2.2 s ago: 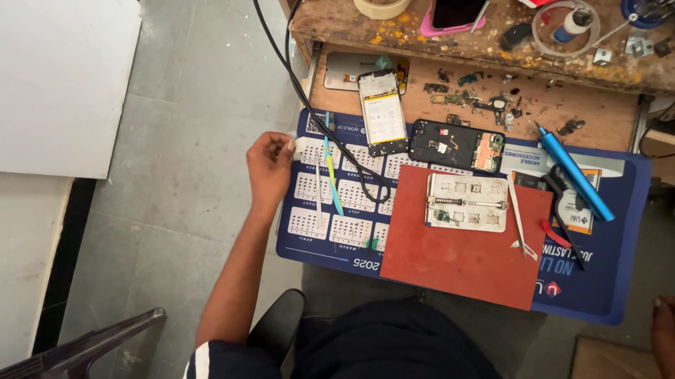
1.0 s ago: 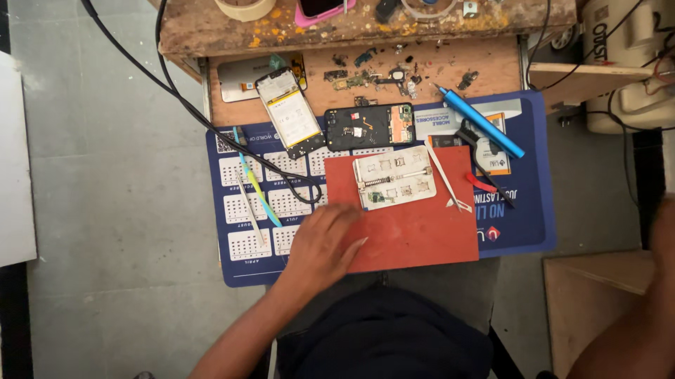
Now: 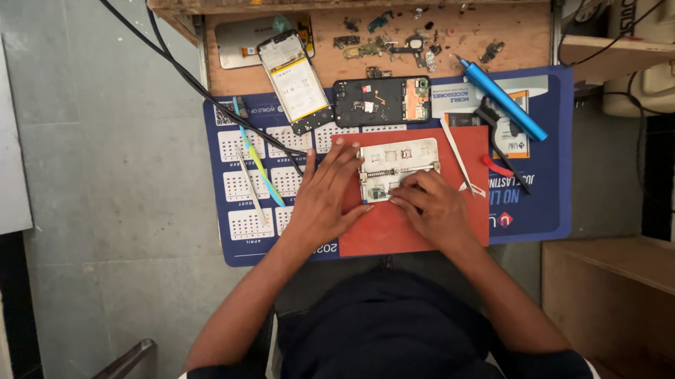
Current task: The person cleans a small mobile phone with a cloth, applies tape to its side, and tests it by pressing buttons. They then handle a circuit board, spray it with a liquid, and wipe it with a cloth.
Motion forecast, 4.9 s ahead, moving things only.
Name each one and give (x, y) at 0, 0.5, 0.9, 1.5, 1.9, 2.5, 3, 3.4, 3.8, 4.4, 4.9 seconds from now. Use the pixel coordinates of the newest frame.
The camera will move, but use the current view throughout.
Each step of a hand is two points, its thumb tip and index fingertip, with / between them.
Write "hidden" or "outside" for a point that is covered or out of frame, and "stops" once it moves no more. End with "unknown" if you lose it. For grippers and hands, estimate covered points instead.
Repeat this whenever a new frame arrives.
small green circuit board: (378, 193) (375, 196) (373, 196) (371, 195) (371, 196) (368, 197) (373, 197) (379, 205) (413, 181) (433, 132) (403, 63)
left hand: (368, 209)/(361, 162) (364, 209)/(362, 191) (359, 204)/(363, 193) (354, 196)/(359, 195) (351, 195)/(357, 195) (348, 197)/(360, 193) (370, 207)/(367, 189) (367, 206)/(366, 191) (364, 204)/(364, 196) (366, 200)/(363, 193) (369, 200)/(366, 194)
right hand: (392, 200)/(393, 191) (389, 204)/(389, 193) (379, 206)/(382, 194) (379, 201)/(382, 193) (376, 203)/(374, 194) (374, 200)/(374, 188) (401, 201)/(402, 186) (389, 208)/(391, 199) (427, 186)/(431, 173) (444, 139)/(445, 134) (409, 57)/(412, 52)

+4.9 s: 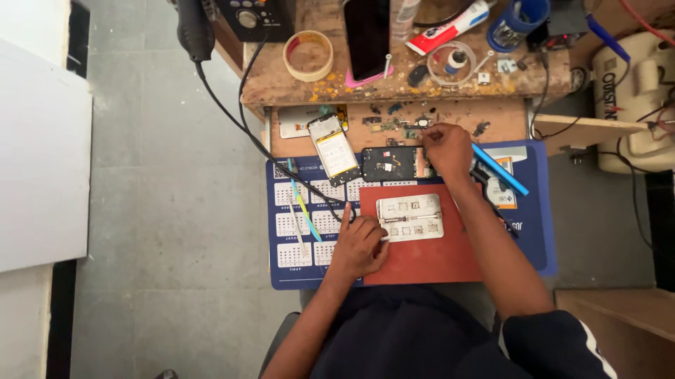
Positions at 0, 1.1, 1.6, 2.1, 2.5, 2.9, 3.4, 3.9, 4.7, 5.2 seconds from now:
black plastic phone part: (418, 123) (418, 123) (418, 123) (418, 123) (418, 123) (418, 123) (418, 123) (418, 123) (418, 123) (432, 115)
right hand: (419, 130)/(421, 126) (406, 252)/(416, 209) (406, 250)/(412, 211) (405, 249)/(411, 210) (404, 248)/(411, 211) (418, 216)/(421, 190) (392, 129)/(388, 118) (375, 121)/(375, 114) (428, 118)/(419, 106) (433, 117)/(431, 103)

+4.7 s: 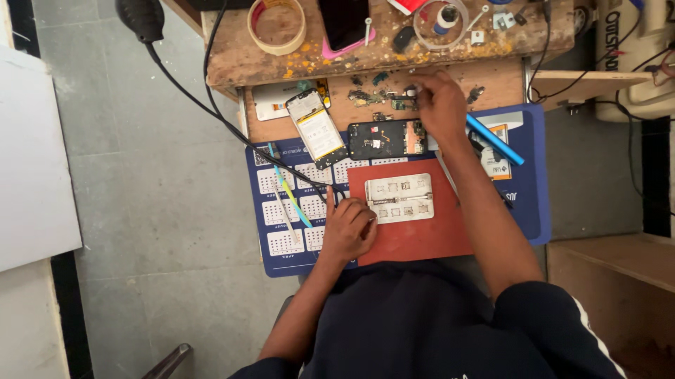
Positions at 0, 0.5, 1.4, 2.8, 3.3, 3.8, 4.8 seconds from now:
narrow dark circuit board: hidden hidden (418, 94) (409, 213) (409, 218) (408, 218) (410, 228)
black plastic phone part: (406, 95) (422, 83) (395, 87) stops
left hand: (374, 219)/(372, 218) (372, 220)/(370, 218) (372, 220)/(369, 218) (395, 219)/(394, 207) (395, 228)/(390, 215) (388, 224)/(388, 223) (395, 234)/(401, 241)
right hand: (418, 86)/(408, 73) (424, 84)/(422, 69) (424, 95)/(425, 91) (425, 216)/(423, 197) (432, 206)/(427, 199) (442, 161)/(438, 157) (420, 221)/(419, 203)

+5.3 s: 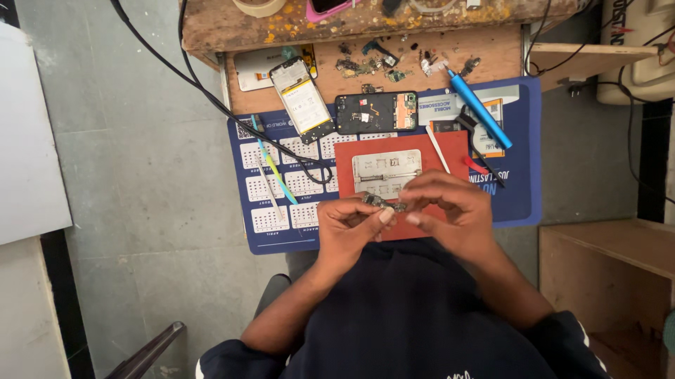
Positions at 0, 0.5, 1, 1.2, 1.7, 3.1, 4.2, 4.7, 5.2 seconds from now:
narrow dark circuit board: (384, 203) (389, 208) (389, 214) (390, 217) (391, 226) (340, 210) (309, 212) (271, 214) (274, 195)
left hand: (386, 213)/(388, 214) (385, 219)/(386, 200) (385, 221)/(383, 203) (384, 224)/(383, 206) (388, 235)/(385, 215) (336, 217)/(335, 203) (300, 219)/(296, 206) (269, 221)/(259, 207) (275, 200)/(263, 186)
right hand: (409, 215)/(403, 191) (409, 214)/(406, 196) (408, 218)/(405, 198) (409, 219)/(407, 201) (411, 228)/(408, 210) (367, 212)/(361, 202) outside unknown

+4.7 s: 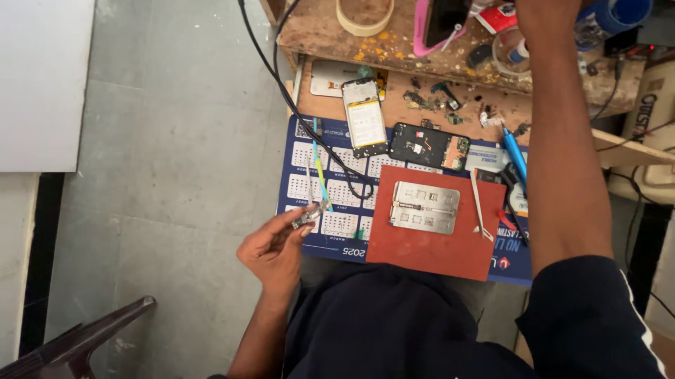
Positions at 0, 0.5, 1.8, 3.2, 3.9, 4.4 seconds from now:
narrow dark circuit board: (309, 216) (315, 198) (341, 186) (343, 187) (347, 215) (361, 231)
clear spray bottle: hidden hidden (372, 243) (374, 243) (400, 252) (404, 261)
left hand: (304, 222)/(300, 206) (314, 203)/(307, 188) (337, 197)/(333, 183) (326, 193)/(330, 197) (340, 220)/(330, 213) (341, 235)/(343, 238)

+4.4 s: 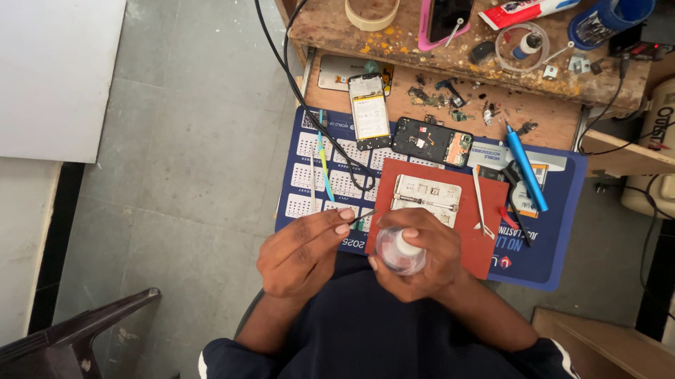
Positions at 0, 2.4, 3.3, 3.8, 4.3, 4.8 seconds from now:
narrow dark circuit board: (359, 218) (311, 200) (353, 205) (394, 246) stops
black cleaning brush: (512, 200) hidden (508, 183) (459, 210) (475, 209) (486, 212)
left hand: (339, 222)/(340, 223) (308, 210)/(299, 200) (338, 188)/(355, 201) (391, 196)/(439, 220) (390, 203)/(433, 226) (390, 202)/(436, 224)

